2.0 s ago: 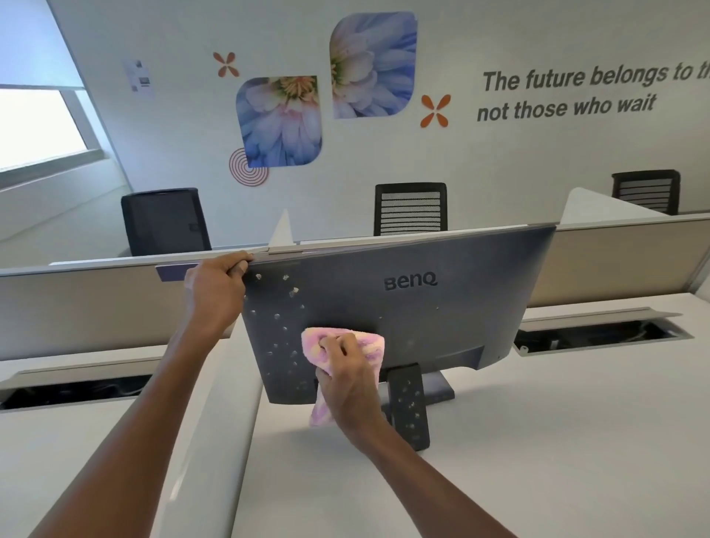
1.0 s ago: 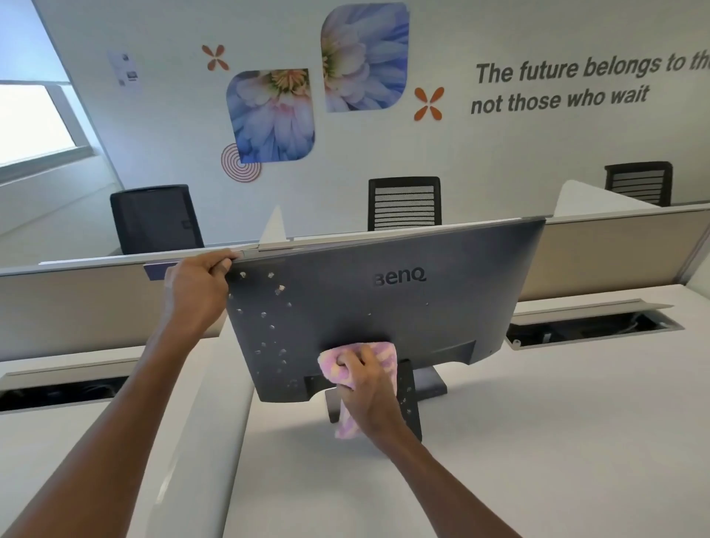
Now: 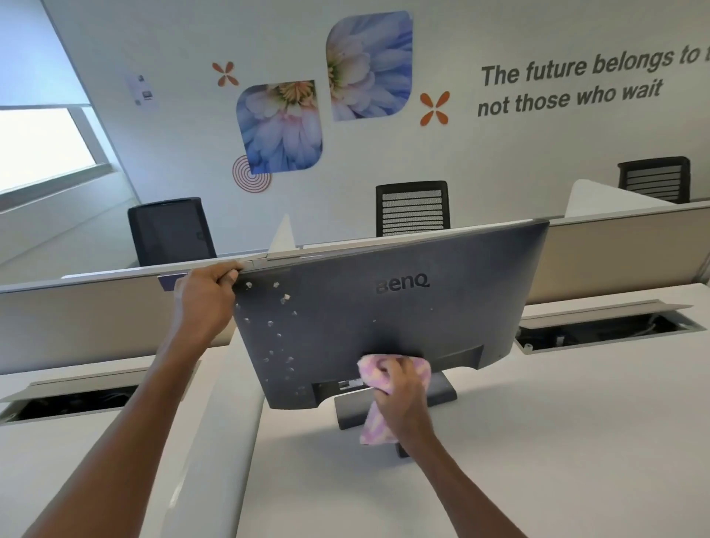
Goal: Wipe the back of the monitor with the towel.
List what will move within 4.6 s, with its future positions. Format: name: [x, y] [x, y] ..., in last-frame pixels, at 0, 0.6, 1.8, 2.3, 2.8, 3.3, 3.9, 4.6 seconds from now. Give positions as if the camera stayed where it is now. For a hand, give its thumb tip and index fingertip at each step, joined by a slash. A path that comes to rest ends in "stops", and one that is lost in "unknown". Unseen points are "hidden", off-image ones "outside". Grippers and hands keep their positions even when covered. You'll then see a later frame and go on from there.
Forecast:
pink zigzag-striped towel: [388, 386] [326, 359] [267, 330] [269, 312] [278, 307] [308, 306] [277, 313] [286, 347]
black BenQ monitor: [392, 314] [391, 315] [382, 317] stops
left hand: [227, 268]/[239, 264] [229, 265]/[239, 261] [223, 272]/[228, 271] [185, 248]/[230, 273] [218, 259]/[230, 271] [220, 266]/[227, 271] stops
right hand: [377, 390]/[378, 369] [311, 365]/[312, 336] [248, 318]/[254, 304] [245, 307]/[247, 291] [260, 262]/[264, 251] [300, 279]/[314, 261] [247, 321]/[238, 306] [256, 368]/[241, 356]

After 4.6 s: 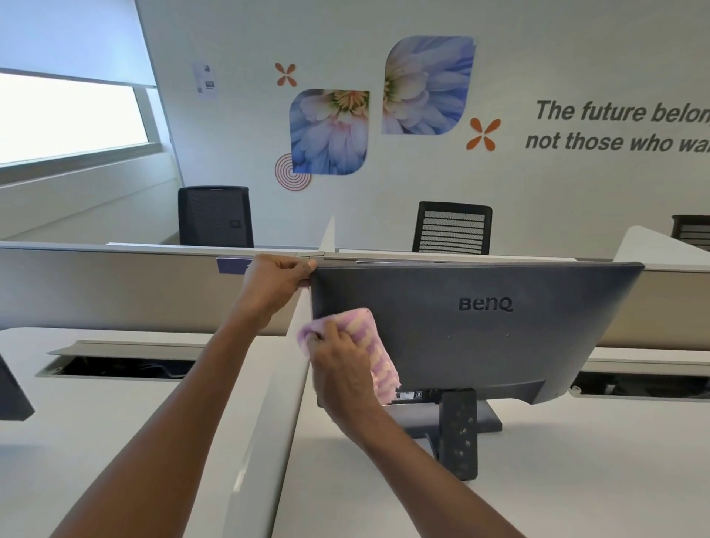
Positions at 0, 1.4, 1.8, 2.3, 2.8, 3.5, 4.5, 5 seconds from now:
pink zigzag-striped towel: [359, 348] [382, 371] [358, 368] [360, 384] [381, 386] [378, 376] [349, 389] [347, 400]
right hand: [328, 364]/[315, 350] [352, 381]/[343, 363] [329, 381]/[316, 365] [332, 408]/[322, 394] [358, 405]/[344, 386] [355, 383]/[349, 363] [326, 414]/[318, 391] [325, 432]/[319, 416]

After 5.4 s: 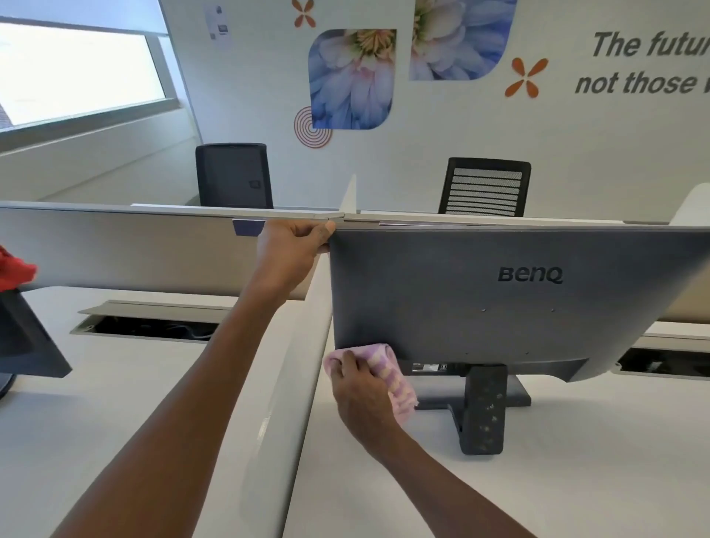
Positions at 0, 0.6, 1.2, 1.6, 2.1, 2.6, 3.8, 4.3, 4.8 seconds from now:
pink zigzag-striped towel: [375, 374] [387, 371] [398, 428] [374, 405] [377, 401] [395, 389] [383, 432] [391, 417] [369, 423]
black BenQ monitor: [505, 305] [505, 306] [505, 307] [506, 306] [508, 305] [507, 305] [504, 309] [513, 318] [513, 318]
left hand: [330, 221]/[335, 226] [330, 222]/[337, 228] [331, 222]/[339, 229] [330, 223]/[339, 228] [329, 222]/[338, 226] [329, 222]/[336, 226] [328, 222]/[332, 227] [357, 334]/[342, 367] [364, 390]/[376, 390]
right hand: [356, 395]/[348, 385] [371, 387]/[357, 382] [413, 406]/[420, 391] [393, 387]/[399, 371] [399, 374]/[406, 369] [419, 377]/[429, 368] [392, 380]/[385, 398] [414, 398]/[411, 367] [378, 410]/[375, 416]

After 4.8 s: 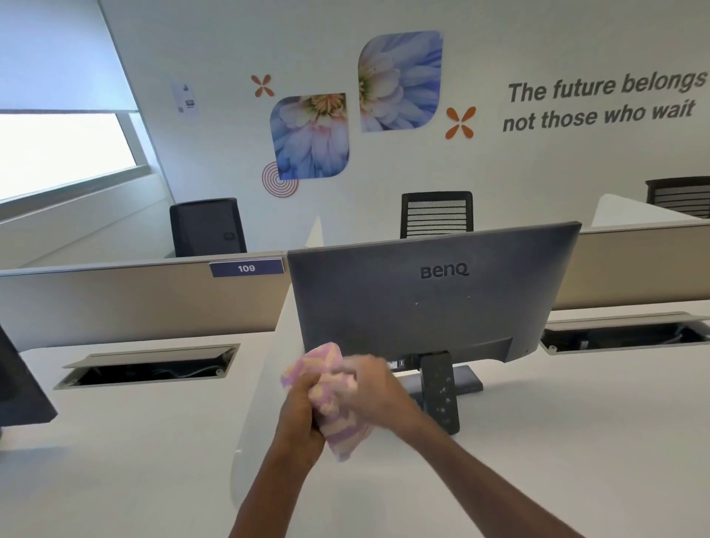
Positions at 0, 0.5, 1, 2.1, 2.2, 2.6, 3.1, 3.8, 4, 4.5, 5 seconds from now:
pink zigzag-striped towel: [331, 397] [259, 293] [288, 283] [334, 392] [346, 395] [394, 387] [394, 411] [500, 390] [557, 352] [588, 252] [556, 345]
black BenQ monitor: [430, 302] [432, 303] [435, 303] [427, 298] [427, 297] [423, 297] [431, 297] [435, 297] [435, 297] [442, 290] [442, 292]
left hand: [325, 373]/[336, 375] [255, 287]/[250, 276] [293, 292]/[289, 268] [335, 399]/[331, 381] [349, 400]/[341, 379] [393, 397]/[386, 372] [390, 426]/[393, 415] [477, 386]/[483, 372] [483, 326]/[482, 307] [471, 253]/[452, 221] [473, 253]/[449, 235]
right hand: [334, 381]/[334, 389] [401, 253]/[415, 228] [404, 265]/[413, 240] [405, 271]/[415, 235] [404, 271]/[414, 235] [408, 270]/[416, 233] [414, 274]/[421, 239] [501, 385]/[499, 376] [555, 342]/[565, 346] [591, 254]/[596, 242] [555, 338]/[550, 332]

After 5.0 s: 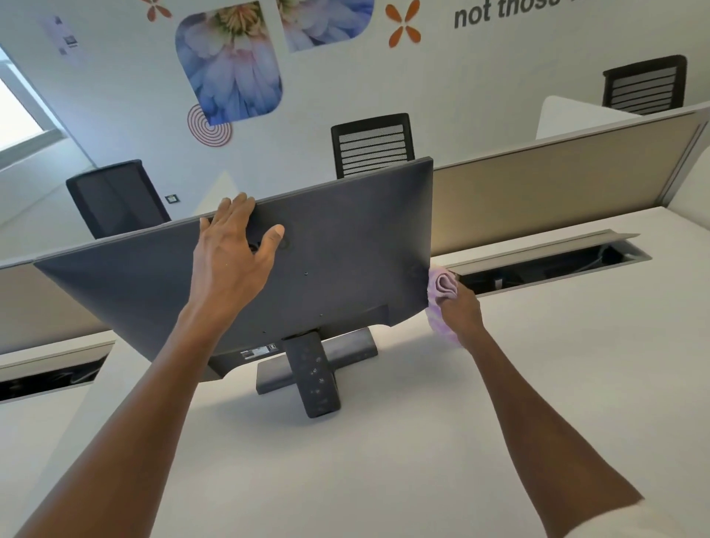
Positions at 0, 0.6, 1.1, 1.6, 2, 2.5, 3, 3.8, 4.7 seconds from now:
pink zigzag-striped towel: [442, 302] [378, 345] [360, 356] [344, 356] [294, 367] [306, 362] [332, 419] [325, 379] [294, 434]
left hand: [277, 226]/[253, 202] [280, 225]/[252, 200] [283, 230]/[252, 202] [219, 243]/[189, 209] [210, 248]/[188, 215] [211, 250]/[183, 208] [212, 250]/[181, 207] [222, 253]/[181, 206] [234, 348]/[200, 318]
right hand: [439, 294]/[437, 287] [386, 343]/[384, 343] [371, 351]/[361, 352] [353, 382]/[359, 357] [289, 398]/[284, 370] [306, 386]/[296, 363] [323, 450]/[314, 441] [328, 359]/[325, 381] [298, 411]/[299, 410]

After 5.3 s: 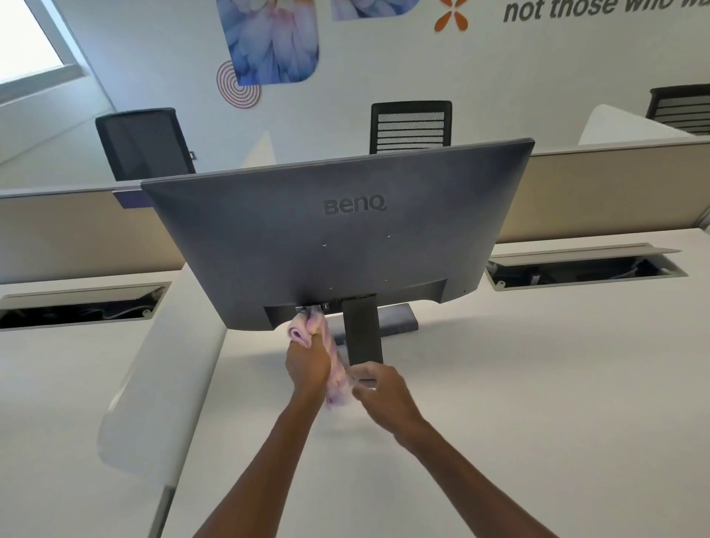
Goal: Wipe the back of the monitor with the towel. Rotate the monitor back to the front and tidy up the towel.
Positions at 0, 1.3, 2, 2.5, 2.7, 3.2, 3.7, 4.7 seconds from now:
pink zigzag-striped towel: [322, 353] [405, 425] [537, 435] stops
black BenQ monitor: [347, 236] [347, 236] [347, 236] [347, 236] [347, 236] [347, 236] [340, 243] [323, 262]
left hand: [312, 326]/[317, 336] [383, 383]/[392, 393] [517, 421]/[512, 430] [436, 342]/[440, 344] [406, 297]/[415, 300] [332, 212]/[335, 208] [289, 172]/[288, 155] [285, 180]/[290, 182]
right hand: [351, 384]/[350, 370] [428, 384]/[417, 390] [567, 411]/[573, 405] [514, 358]/[519, 345] [480, 316]/[485, 301] [407, 236]/[419, 211] [400, 200]/[430, 173] [375, 160]/[405, 169]

